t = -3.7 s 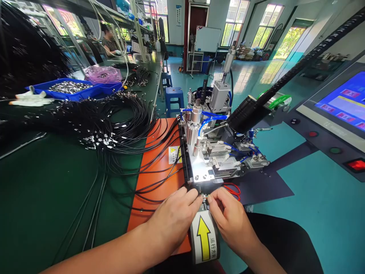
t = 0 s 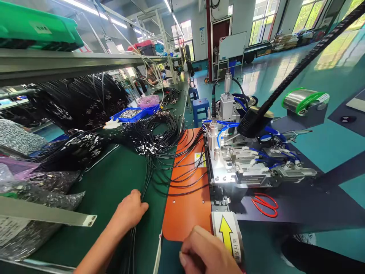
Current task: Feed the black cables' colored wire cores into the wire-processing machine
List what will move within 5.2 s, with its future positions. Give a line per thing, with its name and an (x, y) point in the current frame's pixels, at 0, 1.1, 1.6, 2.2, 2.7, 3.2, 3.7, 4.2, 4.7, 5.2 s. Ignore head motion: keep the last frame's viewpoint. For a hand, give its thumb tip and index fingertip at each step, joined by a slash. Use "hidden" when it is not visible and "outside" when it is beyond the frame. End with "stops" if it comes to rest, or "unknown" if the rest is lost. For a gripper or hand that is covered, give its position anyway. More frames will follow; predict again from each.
bunch of black cables with colored cores: (143, 196) (186, 201) (182, 201) (183, 202) (183, 199) (182, 200) stops
left hand: (142, 204)/(142, 203) (218, 229)/(229, 221) (214, 228)/(222, 233) (224, 233)/(235, 223) (222, 221)/(225, 227) (222, 219)/(224, 228) (220, 218)/(223, 226) (221, 221)/(224, 230) (220, 219)/(222, 225) (218, 219)/(221, 226)

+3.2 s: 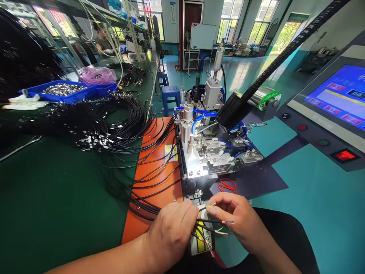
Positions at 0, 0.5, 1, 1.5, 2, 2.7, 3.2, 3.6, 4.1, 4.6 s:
bunch of black cables with colored cores: (148, 209) (146, 208) (146, 208) (146, 208) (146, 208) (144, 206) (144, 204) stops
left hand: (196, 217)/(197, 225) (193, 217)/(196, 224) (194, 220)/(197, 228) (193, 217)/(195, 222) (191, 217)/(194, 223) (190, 210)/(199, 202) (188, 209)/(197, 202) (187, 208)/(195, 204) (187, 205)/(195, 203) (191, 203)/(201, 194)
right hand: (207, 209)/(207, 211) (205, 206)/(209, 212) (198, 201)/(200, 210) (211, 194)/(211, 203) (206, 192)/(210, 202) (204, 187)/(203, 197) stops

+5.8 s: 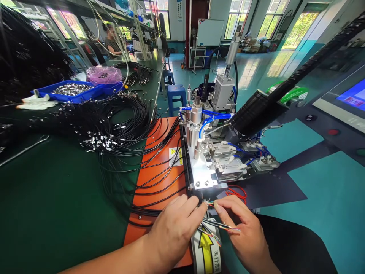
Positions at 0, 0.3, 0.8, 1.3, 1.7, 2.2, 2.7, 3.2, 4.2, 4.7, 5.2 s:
bunch of black cables with colored cores: (146, 212) (146, 212) (146, 213) (146, 212) (146, 212) (146, 212) (146, 211) (145, 211) (142, 217) (141, 216) (139, 223)
left hand: (199, 215)/(207, 208) (199, 216)/(207, 208) (199, 217)/(208, 207) (200, 215)/(208, 207) (199, 216)/(207, 208) (200, 216)/(208, 209) (198, 213)/(204, 212) (199, 213)/(204, 213) (185, 218)/(195, 220) (187, 215)/(192, 221) (187, 233)/(193, 208)
right hand: (217, 208)/(214, 211) (216, 205)/(215, 211) (213, 200)/(214, 210) (212, 199)/(211, 209) (212, 199)/(212, 210) (214, 205)/(215, 217) (216, 203)/(212, 206) (215, 202)/(211, 208) (211, 199)/(212, 211) (211, 197)/(213, 211) (223, 228)/(218, 227)

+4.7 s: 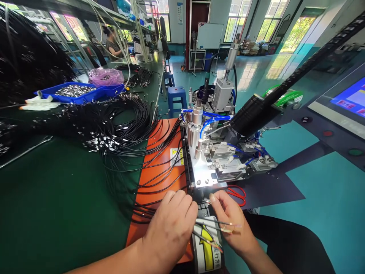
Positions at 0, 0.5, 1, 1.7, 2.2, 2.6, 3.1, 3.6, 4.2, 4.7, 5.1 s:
bunch of black cables with colored cores: (144, 214) (142, 221) (144, 216) (146, 224) stops
left hand: (188, 213)/(193, 219) (188, 231)/(194, 206) (200, 225)/(204, 220) (201, 228)/(204, 236) (201, 227)/(205, 232) (203, 229)/(207, 233) (205, 229)/(202, 238) (206, 226)/(202, 234) stops
right hand: (211, 196)/(213, 209) (222, 225)/(218, 224) (223, 223)/(221, 218) (216, 231)/(214, 224) (223, 221)/(219, 224) (220, 216)/(220, 227) (214, 213)/(211, 210) (222, 218)/(221, 209) (221, 220)/(218, 212) (219, 215)/(217, 216) (221, 213)/(219, 220)

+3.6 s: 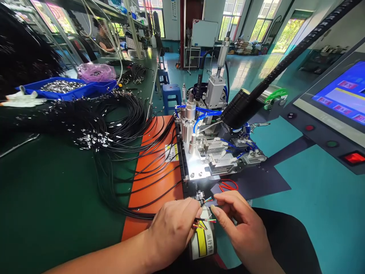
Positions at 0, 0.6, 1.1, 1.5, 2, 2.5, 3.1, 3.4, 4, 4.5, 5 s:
left hand: (200, 216)/(196, 224) (200, 218)/(196, 224) (199, 217)/(196, 223) (198, 218)/(196, 223) (197, 220)/(199, 220) (196, 215)/(201, 218) (199, 221)/(207, 215) (198, 223)/(206, 216) (196, 217)/(199, 217) (198, 215)/(197, 218) (197, 213)/(197, 219)
right hand: (215, 208)/(214, 200) (213, 210)/(211, 203) (212, 205)/(210, 206) (214, 203)/(212, 209) (216, 206)/(217, 217) (217, 207)/(218, 218) (217, 212)/(217, 223) (217, 214)/(216, 223) (222, 191)/(215, 192) (209, 203)/(207, 204) (209, 202)/(209, 207)

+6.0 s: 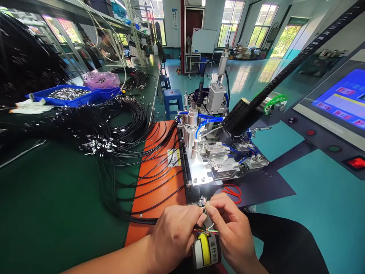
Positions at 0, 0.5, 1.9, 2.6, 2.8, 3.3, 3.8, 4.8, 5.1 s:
right hand: (208, 206)/(206, 214) (214, 210)/(213, 207) (217, 214)/(211, 205) (214, 211)/(212, 220) (218, 203)/(215, 207) (218, 214)/(209, 202) (216, 214)/(211, 210) (210, 206)/(213, 217) (211, 205)/(214, 215)

